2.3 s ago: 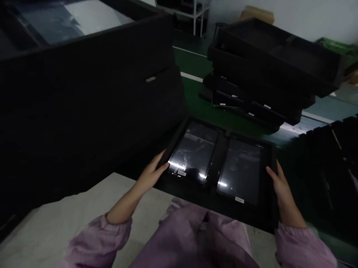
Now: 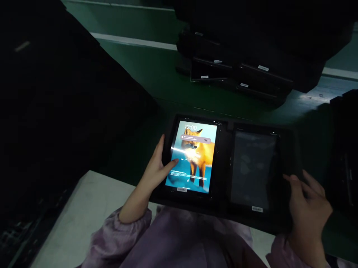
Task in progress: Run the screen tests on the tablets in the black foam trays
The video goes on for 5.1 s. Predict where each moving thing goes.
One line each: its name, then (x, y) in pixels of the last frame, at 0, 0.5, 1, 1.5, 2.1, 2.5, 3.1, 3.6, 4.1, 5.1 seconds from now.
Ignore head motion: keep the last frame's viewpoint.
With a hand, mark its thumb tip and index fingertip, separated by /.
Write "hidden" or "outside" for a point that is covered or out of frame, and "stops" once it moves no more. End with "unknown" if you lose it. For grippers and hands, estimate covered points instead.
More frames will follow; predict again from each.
left hand: (177, 155)/(162, 132) (183, 142)/(167, 124) (184, 129)/(176, 117) (188, 177)/(172, 146) (186, 149)/(171, 130) (188, 154)/(174, 130) (180, 170)/(170, 139) (176, 167)/(171, 140) (177, 163)/(171, 139) (164, 132)/(165, 132)
right hand: (292, 176)/(283, 175) (287, 181)/(278, 175) (287, 174)/(289, 160) (277, 205)/(266, 204) (269, 197)/(260, 193) (265, 199)/(256, 199) (254, 198)/(246, 194) (254, 198)/(246, 194) (273, 192)/(263, 186) (280, 168)/(273, 161)

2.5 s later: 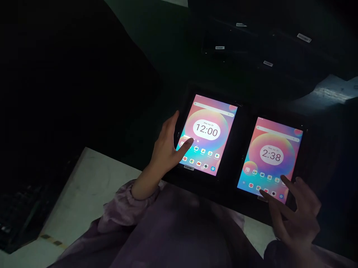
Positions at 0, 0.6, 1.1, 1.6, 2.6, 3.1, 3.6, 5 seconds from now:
left hand: (192, 140)/(177, 112) (182, 156)/(173, 122) (178, 152)/(173, 123) (179, 149)/(173, 122) (166, 113)/(168, 113) (166, 115)/(169, 113) (166, 117)/(170, 113) (188, 124)/(194, 116)
right hand: (268, 194)/(260, 192) (257, 192)/(249, 187) (258, 192)/(251, 187) (280, 188)/(271, 181) (290, 165)/(284, 157) (268, 169)/(259, 167) (290, 167)/(279, 160) (240, 149)/(234, 138)

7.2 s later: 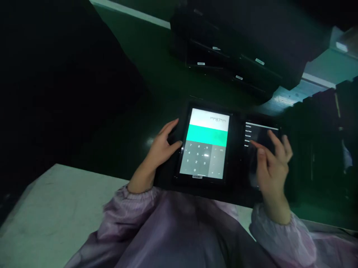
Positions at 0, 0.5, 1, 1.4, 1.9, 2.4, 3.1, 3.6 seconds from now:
left hand: (179, 140)/(179, 119) (181, 120)/(175, 105) (180, 116)/(175, 104) (177, 124)/(171, 110) (177, 128)/(170, 109) unknown
right hand: (257, 150)/(247, 142) (262, 149)/(255, 142) (271, 150)/(261, 144) (247, 158)/(235, 151) (277, 152)/(259, 149) (260, 147)/(255, 138) (270, 148)/(261, 141) (269, 148)/(261, 141)

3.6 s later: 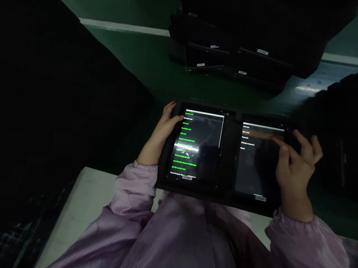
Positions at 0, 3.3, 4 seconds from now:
black foam tray with two tablets: hidden (235, 173) (233, 152)
left hand: (182, 117)/(180, 103) (137, 170)/(148, 147) (226, 148)/(224, 116)
right hand: (280, 148)/(271, 140) (336, 186)/(325, 159) (284, 154)/(288, 150)

